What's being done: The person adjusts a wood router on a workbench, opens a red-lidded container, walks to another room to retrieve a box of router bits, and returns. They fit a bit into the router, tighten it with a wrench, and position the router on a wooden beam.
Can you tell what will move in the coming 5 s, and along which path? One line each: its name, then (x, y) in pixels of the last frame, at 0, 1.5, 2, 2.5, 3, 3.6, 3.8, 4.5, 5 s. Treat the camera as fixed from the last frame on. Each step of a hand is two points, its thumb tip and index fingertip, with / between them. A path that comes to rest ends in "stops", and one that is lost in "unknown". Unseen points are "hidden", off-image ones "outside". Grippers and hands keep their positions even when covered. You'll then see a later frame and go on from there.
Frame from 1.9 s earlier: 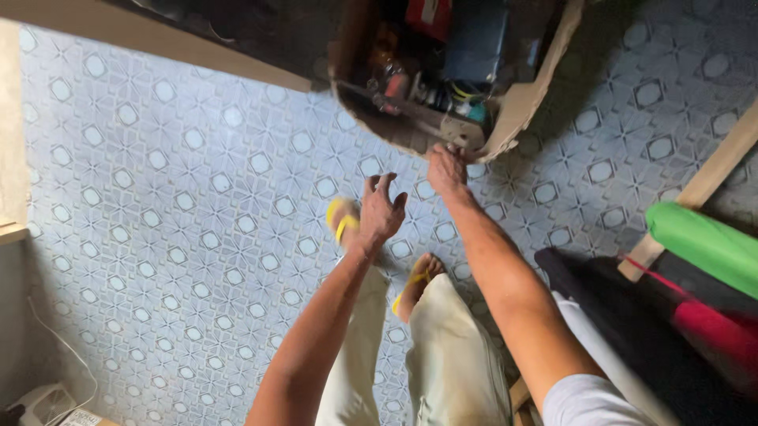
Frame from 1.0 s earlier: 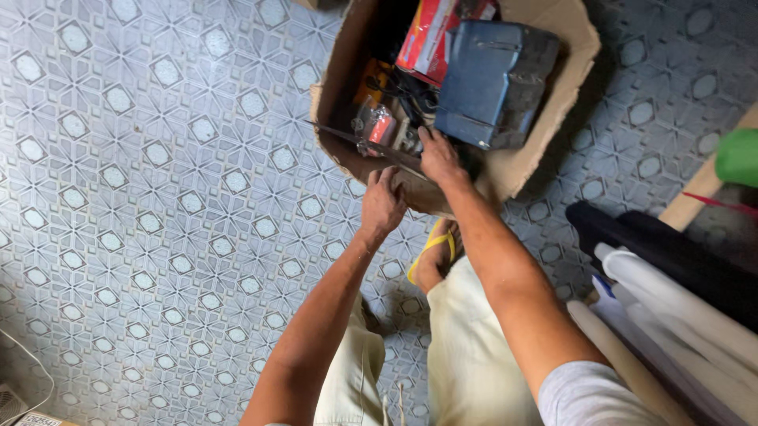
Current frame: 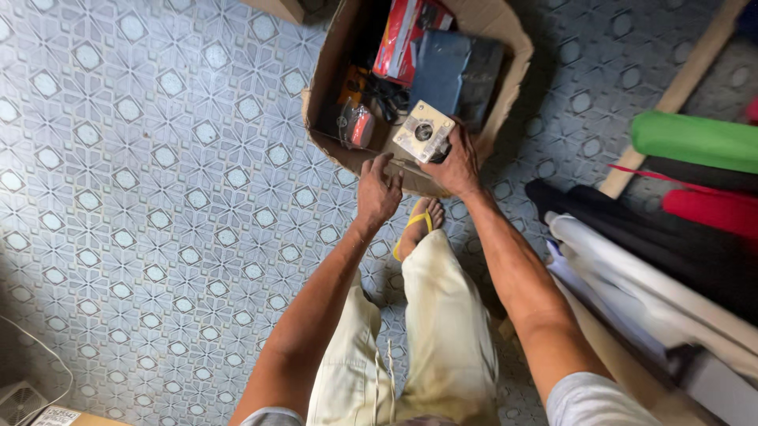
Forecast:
teal and silver trim router with cord: (436, 144) outside hidden hidden hidden hidden hidden hidden hidden
clear router base with square plate: (423, 133) outside outside hidden hidden hidden hidden hidden hidden
left hand: (401, 172)/(391, 153) outside unknown

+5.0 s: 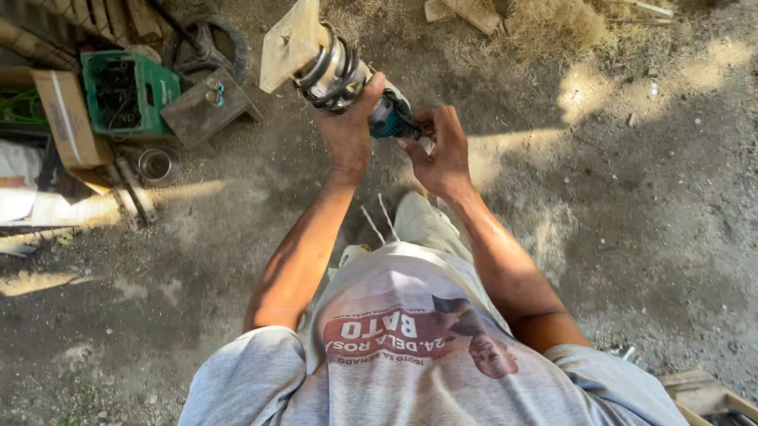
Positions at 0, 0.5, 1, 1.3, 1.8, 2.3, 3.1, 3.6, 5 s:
teal and silver trim router with cord: (361, 95) outside outside outside outside outside outside outside outside
clear router base with square plate: (303, 52) outside outside outside outside outside outside outside outside
left hand: (378, 83)/(359, 72) outside outside outside outside outside outside outside outside
right hand: (402, 144)/(419, 120) outside outside outside outside outside outside outside outside

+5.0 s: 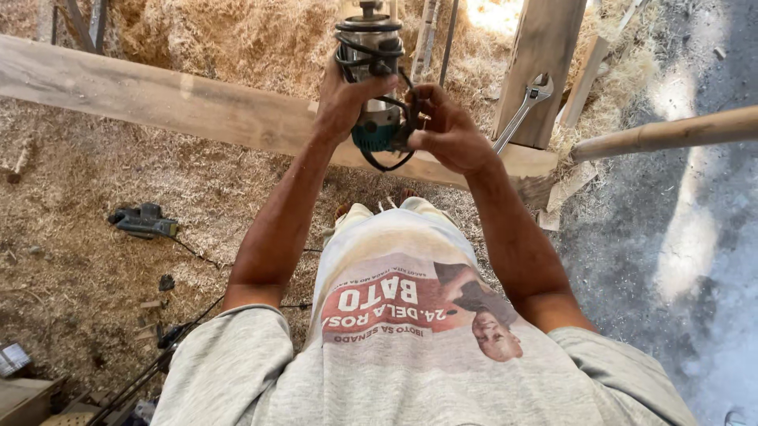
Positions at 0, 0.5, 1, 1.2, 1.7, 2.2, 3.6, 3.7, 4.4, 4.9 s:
teal and silver trim router with cord: (374, 92) (387, 104) (397, 117) (402, 128) (388, 150) (379, 148) (336, 182) (335, 179) (347, 187) (316, 138)
clear router base with square plate: (370, 21) (394, 32) (415, 55) (427, 63) (407, 95) (412, 80) (396, 144) (385, 135) (406, 149) (332, 74)
left hand: (390, 81)/(381, 55) (407, 101)/(377, 59) (417, 123)/(396, 71) (429, 131)/(417, 85) (412, 144)/(405, 119) (380, 148)/(385, 77) (357, 216)/(371, 139) (360, 200)/(363, 120) (360, 230)/(398, 115) (342, 147)/(311, 63)
right hand: (412, 134)/(408, 99) (414, 133)/(407, 111) (430, 130)/(430, 123) (457, 116)/(454, 116) (515, 81)/(506, 79) (450, 130)/(485, 59) (448, 62)/(441, 63) (462, 89)/(457, 94) (390, 87)/(379, 69) (462, 173)/(429, 117)

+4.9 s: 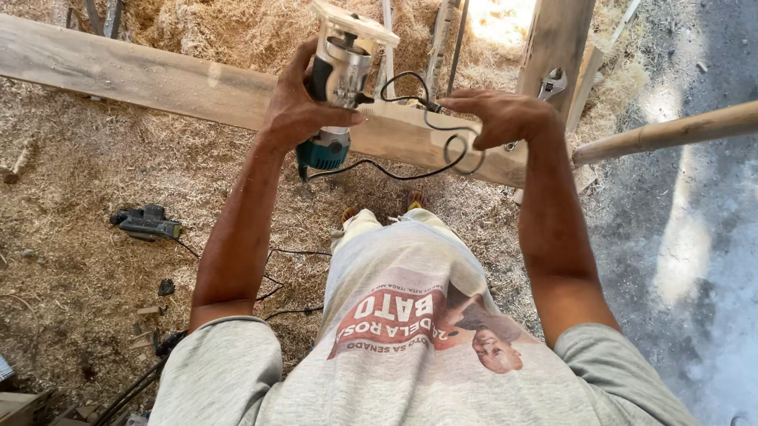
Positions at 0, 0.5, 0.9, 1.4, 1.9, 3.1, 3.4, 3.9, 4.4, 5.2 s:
teal and silver trim router with cord: (330, 112) (366, 107) (382, 107) (414, 86) (432, 81) (453, 81) (444, 84) (458, 69) (476, 69) (485, 76)
clear router base with square plate: (348, 50) (360, 46) (359, 45) (403, 37) (412, 30) (449, 37) (432, 37) (448, 26) (478, 25) (488, 33)
left hand: (356, 120)/(328, 40) (381, 110)/(350, 22) (358, 61)/(365, 21) (406, 82)/(384, 70) (401, 74)/(383, 91) (428, 85)/(404, 77) (407, 83)/(393, 70) (406, 47)/(421, 75) (448, 63)/(422, 59) (442, 60)/(434, 79)
right hand: (469, 154)/(436, 101) (393, 167)/(362, 108) (378, 156)/(376, 105) (397, 125)/(429, 88) (423, 106)/(462, 74) (432, 100)/(477, 77) (425, 106)/(468, 79) (435, 74)/(489, 60) (453, 73)/(502, 61) (452, 78)/(506, 72)

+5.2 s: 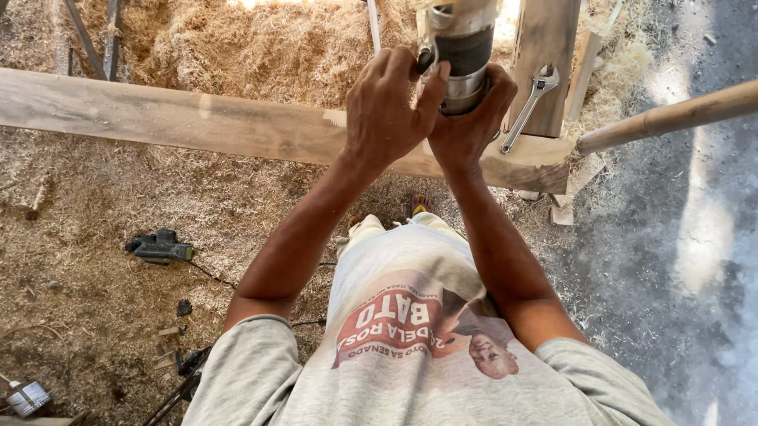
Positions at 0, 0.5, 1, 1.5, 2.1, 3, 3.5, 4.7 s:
teal and silver trim router with cord: (462, 73) (465, 86) (451, 102) (437, 107) (405, 114) (438, 114) (422, 107) (444, 117)
clear router base with square plate: (459, 30) (476, 33) (453, 50) (427, 40) (376, 61) (350, 111) (343, 112) (343, 112)
left hand: (416, 61)/(411, 81) (429, 79)/(432, 101) (453, 118)/(416, 114) (417, 129)/(410, 110) (384, 50)/(386, 44) (355, 107)/(343, 115) (342, 109)/(321, 101) (462, 133)/(446, 96)
right hand: (430, 79)/(483, 67) (431, 94)/(485, 82) (418, 112)/(469, 95) (402, 126)/(448, 106) (396, 153)/(419, 110) (430, 161)/(444, 115) (405, 147)/(420, 109) (450, 148)/(459, 115)

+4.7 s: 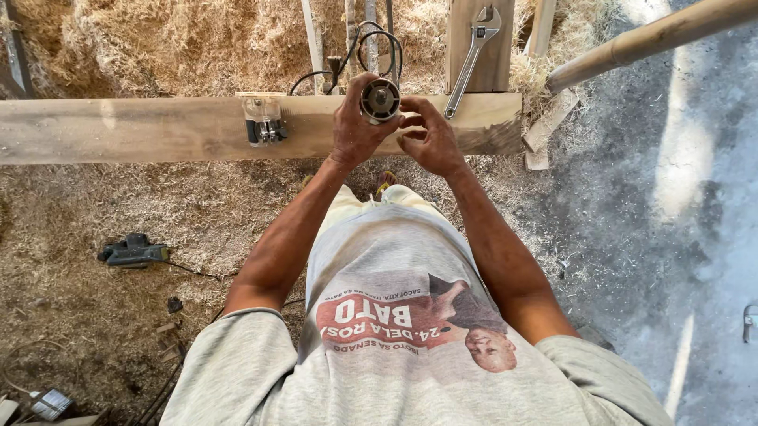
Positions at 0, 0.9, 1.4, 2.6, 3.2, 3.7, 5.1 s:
teal and silver trim router with cord: (380, 102) (372, 75) (405, 68) (424, 79) (408, 84) (422, 104) (385, 108)
left hand: (404, 117)/(377, 78) (356, 33)/(365, 26) (412, 74)/(393, 23) (423, 28)/(417, 46) (407, 65)/(402, 48) (439, 130)/(433, 85) (403, 116)/(423, 89)
right hand: (393, 136)/(397, 97) (369, 148)/(381, 93) (397, 124)/(410, 84) (456, 100)/(387, 103) (403, 126)/(391, 115) (428, 141)/(436, 92) (457, 122)/(448, 108)

